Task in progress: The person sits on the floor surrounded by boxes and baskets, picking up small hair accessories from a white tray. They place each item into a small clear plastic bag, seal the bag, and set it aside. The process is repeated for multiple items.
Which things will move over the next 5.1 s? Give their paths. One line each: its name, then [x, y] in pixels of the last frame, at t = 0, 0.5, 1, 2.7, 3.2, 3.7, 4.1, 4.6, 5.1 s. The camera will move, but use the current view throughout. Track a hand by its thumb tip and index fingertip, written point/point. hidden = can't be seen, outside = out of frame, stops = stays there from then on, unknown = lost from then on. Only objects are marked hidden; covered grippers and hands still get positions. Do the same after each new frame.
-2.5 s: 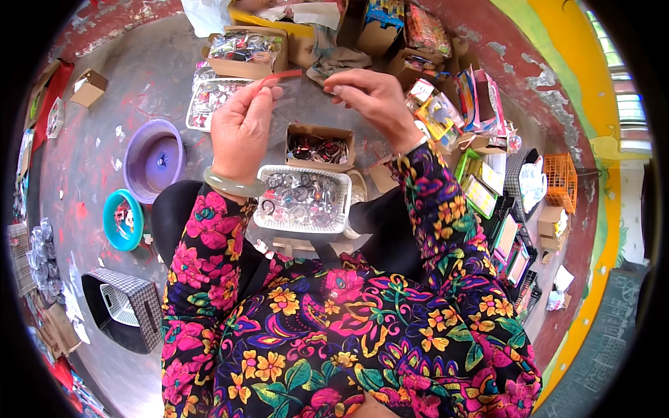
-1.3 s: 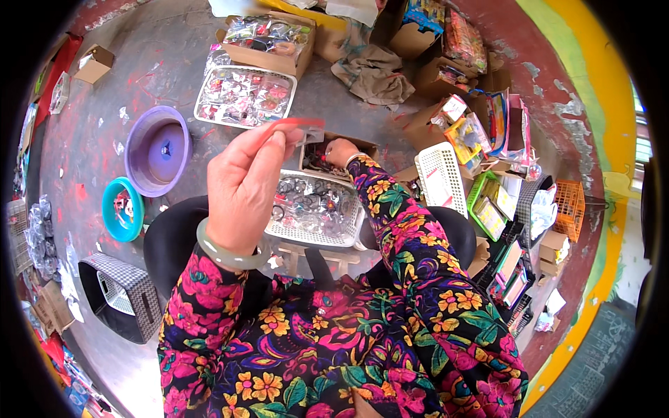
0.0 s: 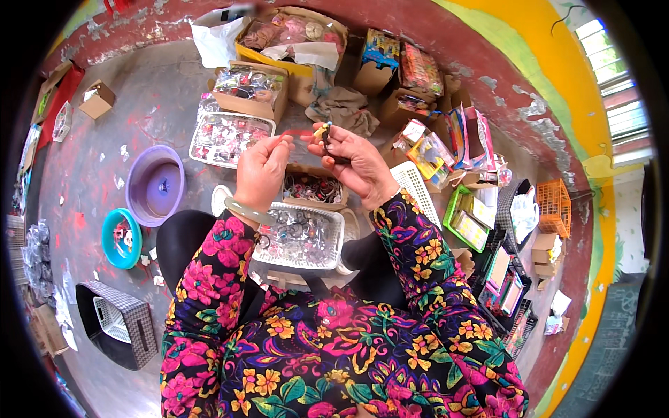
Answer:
small clear plastic bag with red strip: [299, 144] [296, 154] [297, 161] [306, 173] [308, 176] stops
dark hair tie with colored beads: [327, 141] [321, 144] [325, 149] [318, 165] [311, 168] [316, 168] [316, 174] [310, 177] [309, 184]
left hand: [282, 143]/[289, 140] [278, 144]/[287, 142] [291, 155]/[294, 160] [303, 166]/[307, 161] [304, 163]/[312, 159] [304, 162]/[316, 164] [305, 163]/[317, 166] [302, 161]/[315, 166] [304, 166]/[316, 171]
right hand: [330, 142]/[319, 129] [325, 149]/[313, 138] [335, 151]/[326, 142] [330, 161]/[326, 154] [318, 167]/[314, 161] [329, 167]/[322, 160] [329, 174]/[322, 168] [327, 171]/[319, 159] [324, 176]/[311, 163]

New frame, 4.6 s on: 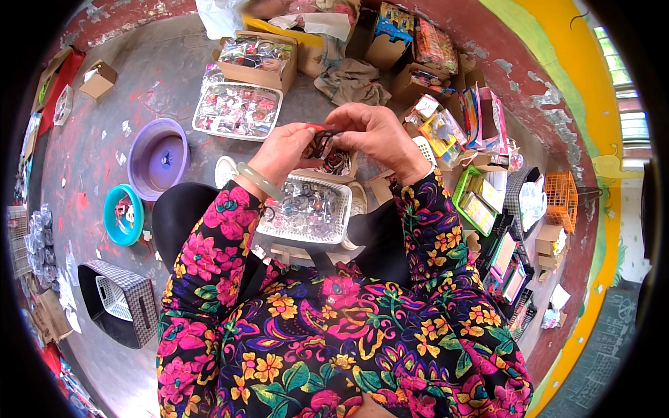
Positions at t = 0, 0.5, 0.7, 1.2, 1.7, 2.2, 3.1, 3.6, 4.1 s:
dark hair tie with colored beads: [321, 143] [320, 151] [320, 158] [307, 160] [310, 145] [322, 141] [322, 144] [318, 143] [327, 143]
left hand: [312, 127]/[326, 133] [315, 132]/[327, 138] [318, 135]/[330, 143] [312, 132]/[324, 141] [309, 129]/[322, 136] [310, 127]/[323, 131] [313, 124]/[330, 127] [303, 117]/[321, 119] [307, 115]/[324, 115]
right hand: [340, 137]/[331, 125] [336, 142]/[323, 128] [336, 149]/[320, 137] [326, 157]/[318, 152] [324, 148]/[323, 133] [334, 137]/[330, 129] [333, 141]/[329, 131] [337, 129]/[336, 127] [338, 116]/[337, 125]

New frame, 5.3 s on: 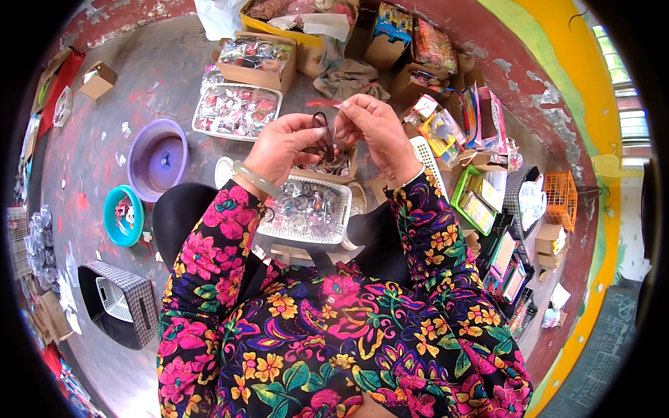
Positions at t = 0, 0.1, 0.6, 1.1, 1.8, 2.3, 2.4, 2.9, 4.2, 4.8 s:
small clear plastic bag with red strip: [323, 123] [323, 124] [325, 129] [326, 129] [322, 127] [325, 128] [324, 129] [325, 123] [330, 103] [335, 95]
dark hair tie with colored beads: [323, 136] [322, 136] [325, 140] [327, 143] [324, 138] [324, 141] [322, 141] [328, 143] [330, 117] [329, 109]
right hand: [346, 103]/[340, 115] [344, 103]/[339, 116] [338, 124]/[327, 117] [333, 123]/[328, 121] [339, 112]/[332, 111] [330, 127]/[327, 122] [330, 131]/[328, 124] [328, 127]/[332, 115] [347, 98]/[340, 104] [352, 95]/[345, 99]

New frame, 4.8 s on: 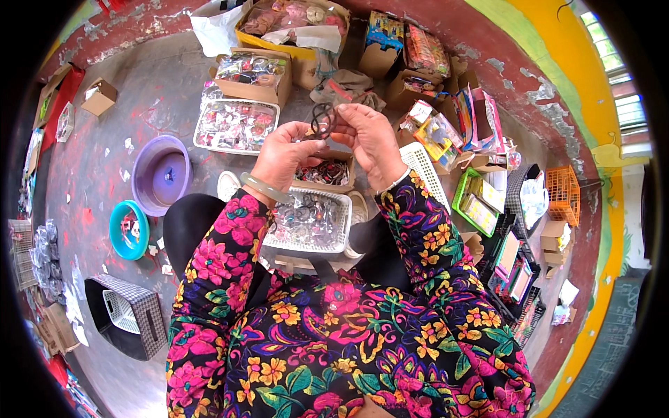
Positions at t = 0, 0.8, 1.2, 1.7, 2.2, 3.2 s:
small clear plastic bag with red strip: [328, 107] [319, 125] [309, 127] [317, 131] [314, 136] hidden
dark hair tie with colored beads: [323, 121] [318, 140] [308, 140] [319, 142] [316, 149] hidden
left hand: [319, 137]/[320, 131] [304, 124]/[311, 118] [295, 119]/[306, 119] [301, 120]/[312, 116] [300, 124]/[312, 119] [306, 146]/[315, 148]
right hand: [344, 106]/[338, 110] [331, 118]/[324, 122] [326, 119]/[320, 122] [329, 118]/[324, 124] [328, 118]/[325, 128] [313, 147]/[315, 144]

